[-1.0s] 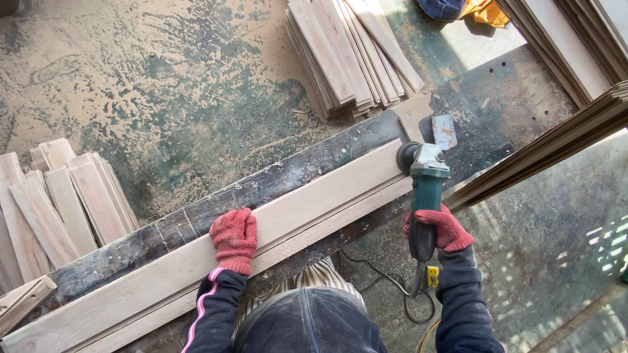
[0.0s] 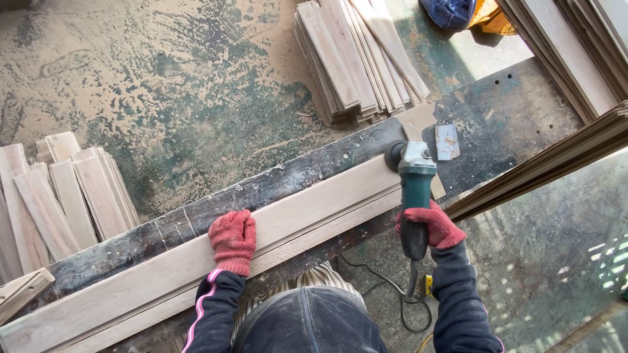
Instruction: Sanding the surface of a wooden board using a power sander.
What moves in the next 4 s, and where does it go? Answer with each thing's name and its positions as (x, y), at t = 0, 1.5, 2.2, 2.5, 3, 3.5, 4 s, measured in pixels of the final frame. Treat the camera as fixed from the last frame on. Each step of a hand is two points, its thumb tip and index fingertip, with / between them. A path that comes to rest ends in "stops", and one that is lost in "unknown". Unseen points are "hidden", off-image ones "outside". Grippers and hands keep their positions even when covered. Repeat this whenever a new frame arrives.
teal power sander: (415, 189) (315, 249) (347, 246) (279, 281) (286, 271) (313, 246) (222, 305)
left hand: (253, 219)/(249, 214) (238, 228)/(232, 218) (219, 236)/(220, 223) (214, 239)/(221, 225) (197, 238)/(207, 232) (191, 240)/(197, 228) (180, 246)/(195, 239)
right hand: (398, 216)/(404, 204) (310, 287)/(313, 258) (329, 279)/(338, 258) (265, 326)/(273, 289) (274, 312)/(282, 283) (299, 283)/(307, 260) outside/(220, 314)

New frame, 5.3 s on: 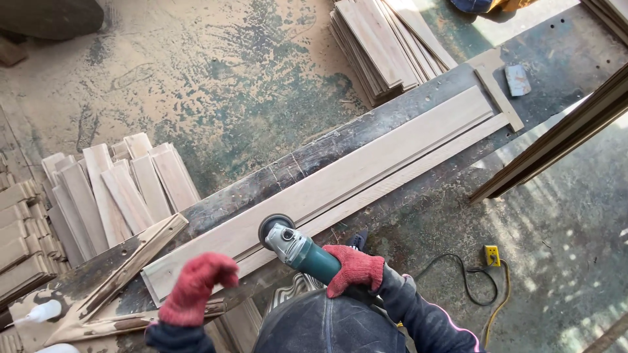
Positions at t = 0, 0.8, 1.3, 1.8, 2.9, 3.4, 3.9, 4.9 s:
teal power sander: (314, 261) (549, 270) (586, 225) (562, 123) hidden (566, 65) stops
small blue-grey sanding block: (517, 80) (517, 80) (517, 80) (517, 80) (514, 77) (501, 83) (354, 169) (429, 121)
left hand: (224, 259)/(236, 261) (554, 284)/(567, 264) (616, 220)/(616, 203) (455, 156)/(448, 149) (442, 118)/(421, 115) (337, 170)/(312, 170) (306, 184)/(277, 180) (306, 178)/(283, 171)
right hand: (334, 294)/(317, 265) (561, 314)/(527, 277) (603, 256)/(549, 234) (556, 138)/(554, 129) (502, 91)/(513, 75) (499, 91)/(498, 81) (358, 197)/(350, 165) (418, 141)/(427, 112)

